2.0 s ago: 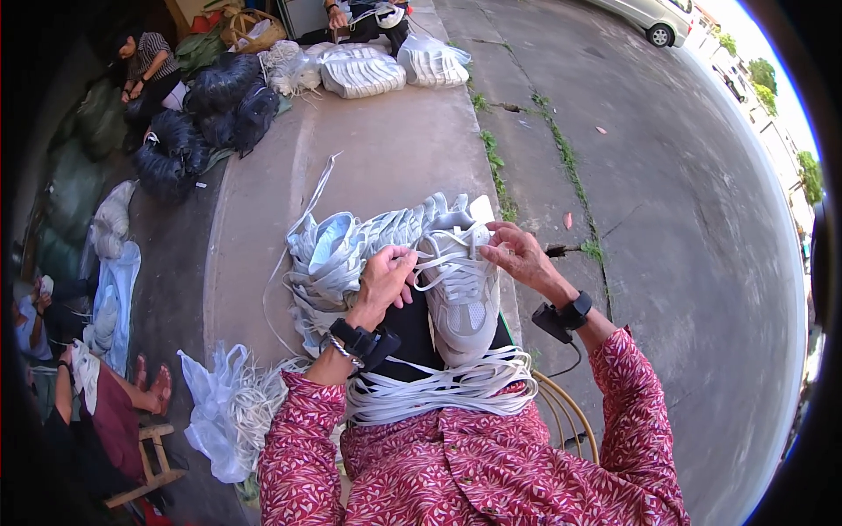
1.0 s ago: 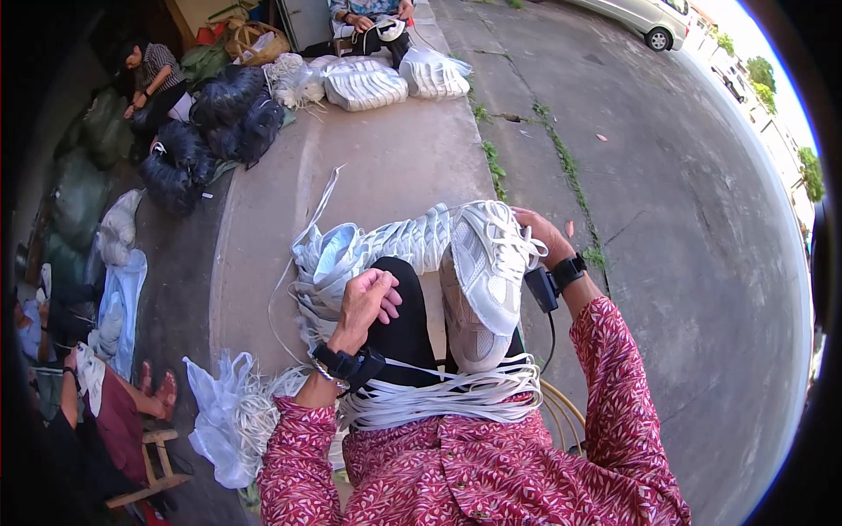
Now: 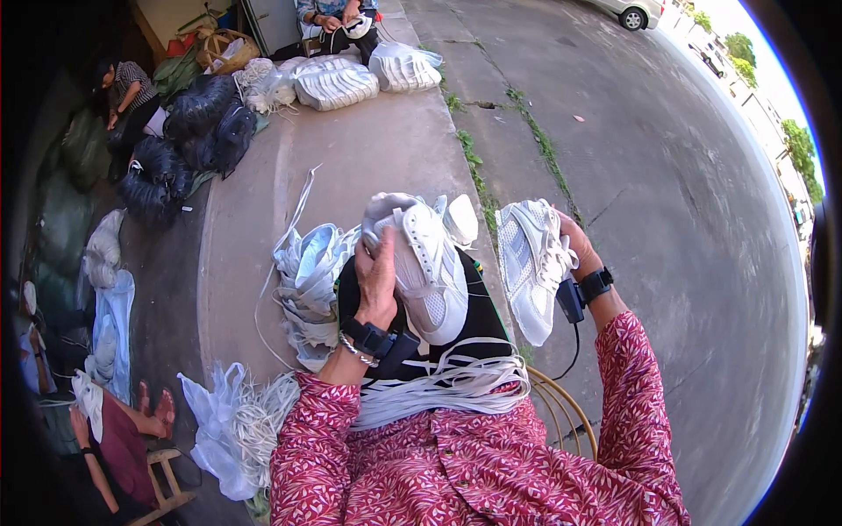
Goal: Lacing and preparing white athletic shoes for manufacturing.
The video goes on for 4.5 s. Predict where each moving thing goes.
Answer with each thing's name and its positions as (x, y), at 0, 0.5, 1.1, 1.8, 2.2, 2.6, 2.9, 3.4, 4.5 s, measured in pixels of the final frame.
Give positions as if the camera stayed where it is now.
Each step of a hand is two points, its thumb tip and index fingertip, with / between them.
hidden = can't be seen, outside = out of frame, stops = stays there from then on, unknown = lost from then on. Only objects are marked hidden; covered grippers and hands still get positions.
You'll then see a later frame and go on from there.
white laced sneaker upper: (531, 267) (461, 297) (478, 260) (476, 290) (474, 309) hidden hidden hidden hidden
white unlaced sneaker upper: (421, 267) (412, 280) (303, 253) (445, 278) (438, 273) (465, 273) (464, 279) (468, 276) (444, 292)
left hand: (387, 227)/(379, 227) (394, 244)/(361, 232) (253, 256)/(274, 247) (422, 233)/(391, 242) (417, 228)/(392, 225) (458, 227)/(422, 229) (459, 235)/(422, 233) (479, 286)/(435, 282) (435, 389)/(433, 387)
right hand: (542, 222)/(530, 215) (442, 237)/(431, 231) (503, 230)/(496, 216) (471, 225)/(459, 225) (475, 221)/(460, 227) (494, 194)/(480, 194) (457, 219)/(446, 199) (488, 219)/(473, 207) (446, 234)/(446, 223)

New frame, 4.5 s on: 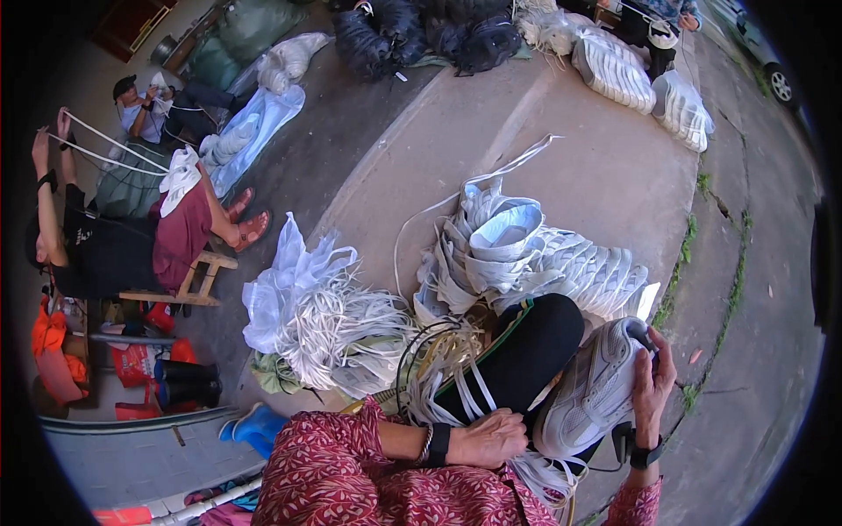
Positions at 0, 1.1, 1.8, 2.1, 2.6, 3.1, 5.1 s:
flat white shoelace: hidden (641, 439) (575, 450) (588, 411) stops
left hand: (506, 450)/(507, 447) (551, 456)/(547, 453) (572, 445)/(562, 440) (565, 402)/(549, 404) (584, 393)/(569, 401) (586, 395)/(570, 404) (566, 393)/(563, 395)
right hand: (644, 350)/(648, 333) (738, 441)/(729, 448) (580, 456)/(583, 454) (606, 427)/(607, 423) (600, 421)/(604, 419) (598, 421)/(605, 424) (629, 356)/(633, 349)

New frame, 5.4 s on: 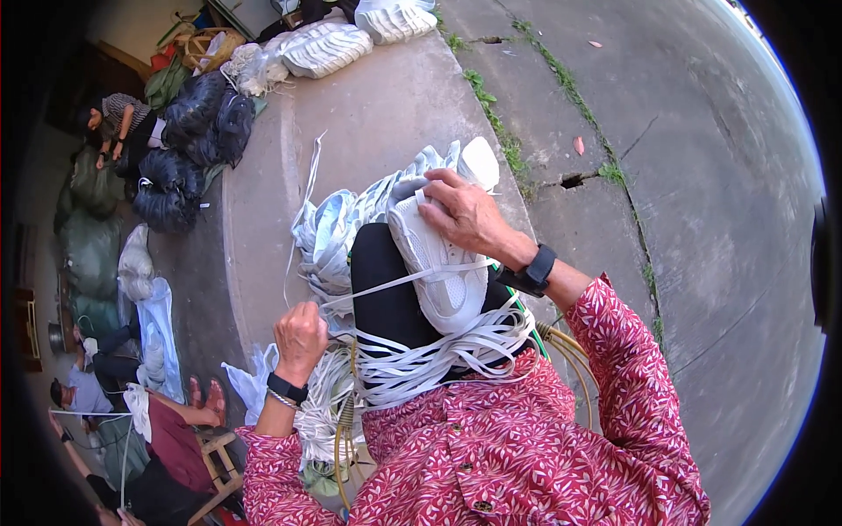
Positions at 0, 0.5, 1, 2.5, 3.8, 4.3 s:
flat white shoelace: (414, 276) (420, 273) (421, 276) (457, 271) (458, 228) (456, 251)
left hand: (322, 316)/(319, 314) (361, 291)/(359, 297) (343, 310)/(337, 293) (244, 347)/(252, 339) (243, 386)/(246, 389) (410, 260)/(416, 264)
right hand: (427, 208)/(428, 195) (435, 210)/(433, 191) (479, 243)/(486, 230) (773, 241)/(770, 243) (727, 273)/(725, 267) (540, 217)/(530, 212)

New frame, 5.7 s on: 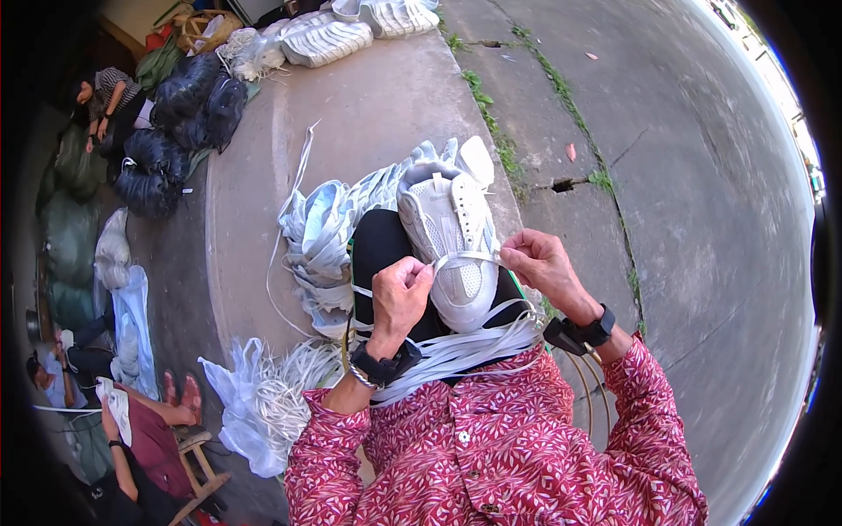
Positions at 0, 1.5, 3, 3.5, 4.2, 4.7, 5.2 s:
flat white shoelace: (464, 255) (459, 257) (462, 255) (459, 250) (438, 285) (429, 292) (427, 292)
left hand: (430, 268)/(425, 273) (430, 264)/(422, 270) (439, 266)/(432, 272) (435, 262)/(428, 273) (433, 263)/(429, 274) (428, 263)/(414, 235) (423, 275)/(414, 268)
right hand: (505, 252)/(505, 256) (489, 259)/(492, 254) (482, 245)/(494, 249) (479, 244)/(488, 242) (442, 262)/(438, 247) (428, 269)/(428, 247) (428, 270)/(427, 249)

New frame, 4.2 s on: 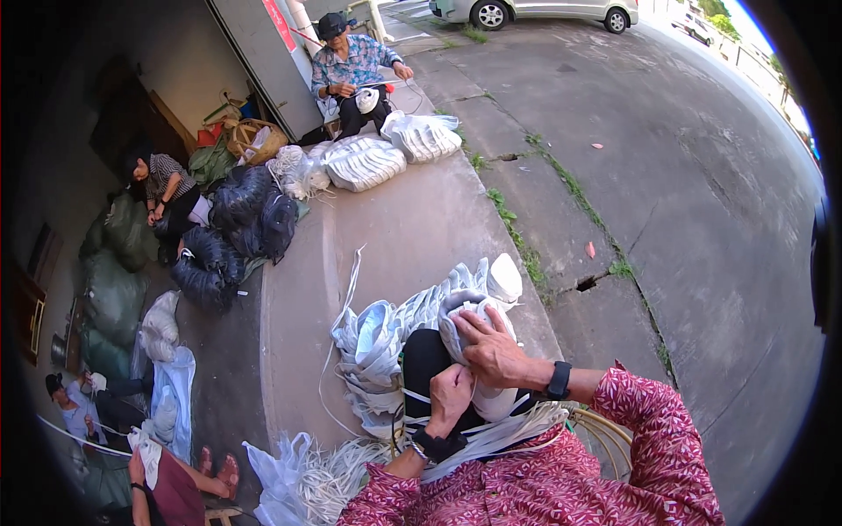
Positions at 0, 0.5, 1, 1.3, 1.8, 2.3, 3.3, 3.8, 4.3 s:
flat white shoelace: (474, 385) (465, 390) (464, 390) (466, 391) (481, 367) (480, 379) (478, 356) stops
left hand: (469, 368)/(466, 377) (464, 367)/(452, 346) (461, 377)/(453, 372) (463, 377)/(457, 373) (468, 377)/(460, 368) (514, 418)/(501, 424) (485, 360)/(492, 359) (487, 360)/(496, 360) (480, 354)/(490, 357)
right hand: (476, 366)/(472, 355) (465, 373)/(464, 355) (465, 373)/(464, 357) (465, 371)/(459, 359) (474, 314)/(479, 305) (477, 352)/(486, 347) (505, 364)/(492, 361) (504, 362)/(501, 357) (500, 356)/(501, 352)

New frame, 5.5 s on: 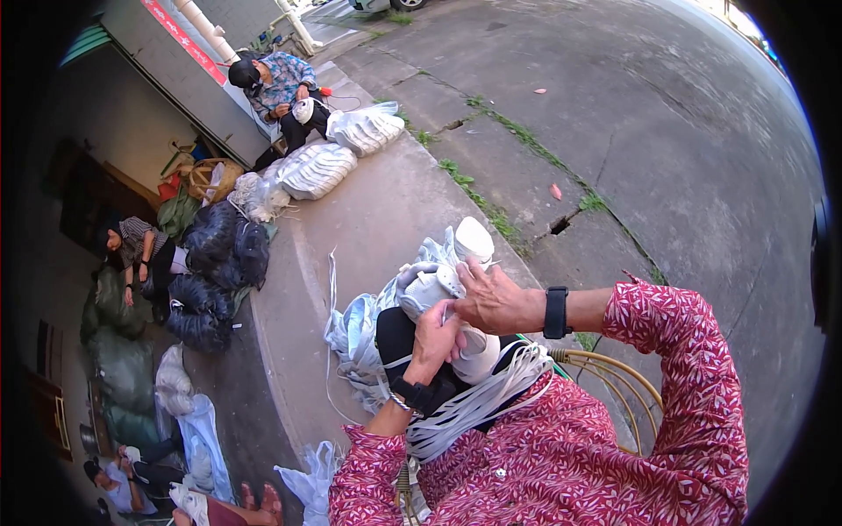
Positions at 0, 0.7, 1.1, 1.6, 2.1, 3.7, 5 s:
flat white shoelace: (454, 321) (463, 339) (457, 320) (418, 327) (430, 320) (446, 289) (437, 248)
left hand: (463, 315)/(465, 318) (478, 347)/(467, 362) (466, 356)/(462, 342) (404, 331)/(410, 323) (418, 320)/(425, 314) (472, 367)/(486, 358) (479, 346)/(476, 341)
right hand: (471, 315)/(471, 305) (468, 311)/(467, 298) (361, 348)/(367, 340) (420, 309)/(420, 312) (427, 309)/(425, 305) outside/(286, 16) (427, 230)/(433, 244)

